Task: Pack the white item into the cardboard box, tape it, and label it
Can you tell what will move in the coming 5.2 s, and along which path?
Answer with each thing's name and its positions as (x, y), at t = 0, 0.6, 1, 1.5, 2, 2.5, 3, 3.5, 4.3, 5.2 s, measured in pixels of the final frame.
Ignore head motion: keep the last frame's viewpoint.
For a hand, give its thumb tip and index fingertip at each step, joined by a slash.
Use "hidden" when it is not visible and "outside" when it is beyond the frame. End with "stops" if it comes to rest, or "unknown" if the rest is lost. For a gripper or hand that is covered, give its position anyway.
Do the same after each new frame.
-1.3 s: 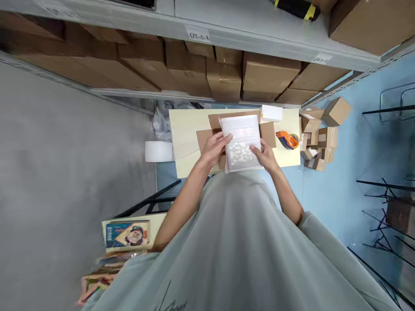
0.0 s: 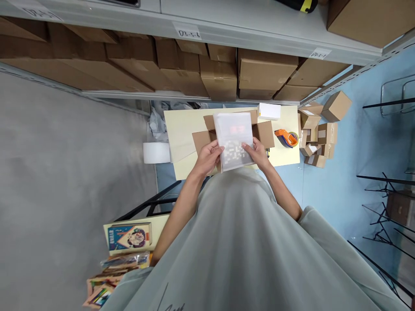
white padded pouch: (234, 141) (233, 133) (240, 141) (234, 139) (239, 128) (231, 140) (231, 143) (236, 141) (236, 141) hidden
left hand: (226, 145)/(229, 141) (237, 146)/(232, 139) (230, 145)/(222, 131) (229, 145)/(228, 142) (223, 146)/(216, 135) (220, 160)/(214, 149) (218, 160)/(207, 146) (207, 154)/(198, 141) (220, 164)/(218, 145) (217, 147)/(216, 136)
right hand: (243, 143)/(243, 139) (229, 146)/(233, 140) (253, 138)/(249, 139) (258, 137)/(260, 132) (250, 136)/(252, 132) (240, 138)/(235, 136) (236, 135)/(232, 133) (261, 138)/(261, 128) (262, 157)/(256, 148) (253, 139)/(254, 133)

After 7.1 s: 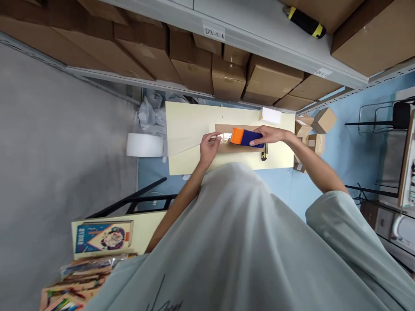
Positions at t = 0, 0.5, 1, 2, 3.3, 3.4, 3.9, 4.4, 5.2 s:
brown cardboard box: (237, 139) (237, 139) (237, 139) (237, 139) (237, 139) (237, 139) (242, 139) (245, 137) (247, 136)
orange and blue tape dispenser: (247, 137) (242, 140) (246, 139) (244, 141) (249, 137) (250, 137) (254, 138) (288, 135) (289, 135)
left hand: (220, 136)/(220, 134) (222, 131)/(230, 138) (230, 139)/(229, 140) (211, 139)/(212, 139) (217, 142)/(207, 132) (224, 143)/(213, 127) (243, 151)/(229, 127) (244, 152)/(228, 126) (245, 147)/(229, 125)
right hand: (251, 146)/(256, 143) (246, 149)/(250, 146) (248, 149)/(253, 145) (245, 151)/(257, 150) (245, 146)/(255, 141) (245, 146)/(254, 141) (250, 145)/(257, 143) (281, 143)/(289, 143) (284, 143)/(291, 144)

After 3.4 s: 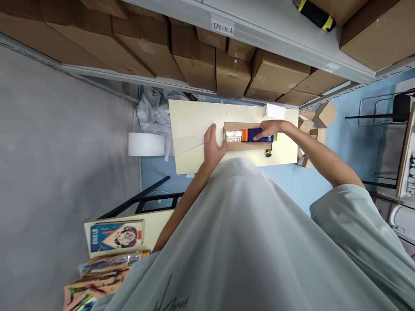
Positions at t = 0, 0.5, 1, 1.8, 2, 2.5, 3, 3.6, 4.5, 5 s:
orange and blue tape dispenser: (257, 135) (261, 136) (292, 132) (293, 133) (293, 133) (297, 132) (285, 129) (284, 137) stops
left hand: (231, 141)/(219, 125) (249, 148)/(235, 124) (250, 150)/(234, 124) (251, 145)/(235, 123) (252, 144)/(236, 122) (253, 145)/(237, 122) (254, 143)/(237, 123) (254, 148)/(237, 123) (251, 151)/(244, 128) unknown
right hand: (252, 144)/(261, 139) (258, 143)/(264, 140) (287, 140)/(295, 140) (290, 140)/(296, 140) (290, 140)/(295, 140) (294, 139)/(300, 140) (275, 137)/(276, 134) (284, 144)/(283, 138) (248, 144)/(247, 133) unknown

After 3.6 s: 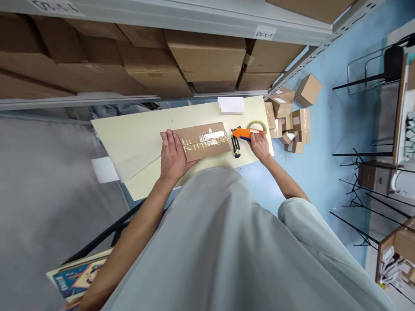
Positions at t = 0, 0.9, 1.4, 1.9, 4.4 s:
brown cardboard box: (198, 143) (198, 143) (195, 141) (193, 139) (187, 142)
left hand: (205, 158)/(178, 132) (206, 161)/(190, 136) unknown
right hand: (250, 141)/(249, 134) (197, 155)/(195, 141) unknown

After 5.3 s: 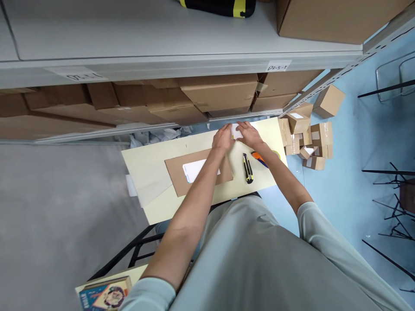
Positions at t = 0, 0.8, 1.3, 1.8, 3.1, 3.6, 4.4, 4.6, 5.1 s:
white shipping label with yellow logo: (237, 131) (268, 127) (263, 131) (283, 147) (178, 205) (159, 209) (159, 230) (149, 224) (158, 220)
left hand: (233, 140)/(233, 123) (253, 146)/(255, 127) (251, 140)/(256, 131) (255, 139)/(258, 133) (154, 238)/(167, 222) (124, 248)/(141, 232) (150, 242)/(159, 234) (156, 241)/(164, 237) (132, 238)/(140, 234)
right hand: (238, 139)/(235, 132) (278, 121)/(276, 126) (270, 134)/(270, 139) (287, 143)/(283, 149) (169, 234)/(185, 217) (150, 239)/(169, 219) (155, 240)/(166, 224) (147, 249)/(161, 237) (176, 223)/(187, 216)

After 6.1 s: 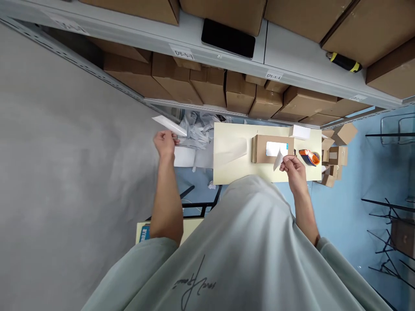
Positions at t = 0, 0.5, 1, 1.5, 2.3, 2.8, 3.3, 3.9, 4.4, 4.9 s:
white shipping label with yellow logo: (278, 160) (272, 154) (269, 153) (284, 154) (293, 160) (293, 159) (291, 161) (299, 162) (302, 162) (308, 163)
right hand: (284, 158)/(284, 161) (279, 159)/(279, 164) (280, 161)/(278, 162) (297, 163)/(295, 160) (301, 156)/(301, 149) (301, 158)/(297, 160) (303, 161)/(298, 165) (311, 162)/(306, 164) (313, 162)/(307, 163) (317, 162)/(311, 163)

